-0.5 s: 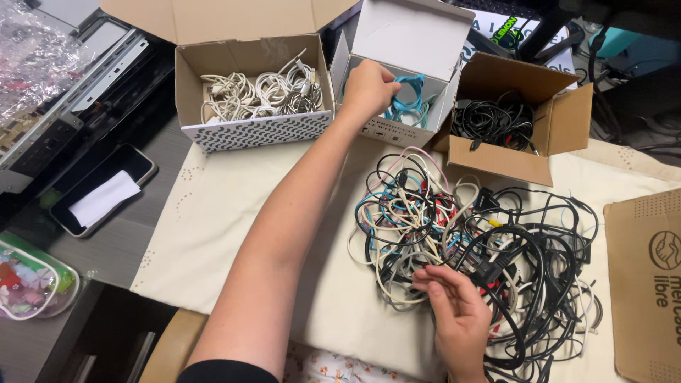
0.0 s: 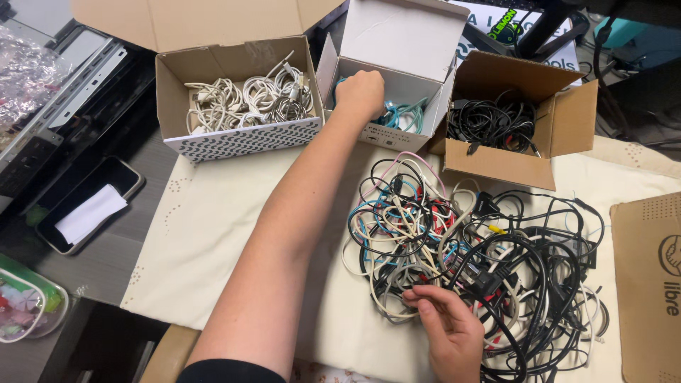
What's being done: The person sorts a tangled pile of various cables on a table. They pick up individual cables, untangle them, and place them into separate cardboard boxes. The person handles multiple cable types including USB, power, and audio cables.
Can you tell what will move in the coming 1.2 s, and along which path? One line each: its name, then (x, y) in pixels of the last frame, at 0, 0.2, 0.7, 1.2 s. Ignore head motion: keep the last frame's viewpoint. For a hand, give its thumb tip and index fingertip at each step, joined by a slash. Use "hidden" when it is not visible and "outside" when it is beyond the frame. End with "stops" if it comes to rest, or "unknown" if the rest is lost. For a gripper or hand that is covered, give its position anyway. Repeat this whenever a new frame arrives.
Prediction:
coiled blue cable: (375, 109) (380, 112) (355, 106) (355, 106)
left hand: (379, 110)/(374, 91) (365, 101)/(369, 89) (391, 179)/(388, 174) (367, 197)/(369, 197)
right hand: (424, 303)/(418, 290) (424, 310)/(417, 296) (412, 334)/(402, 321) (405, 362)/(395, 348)

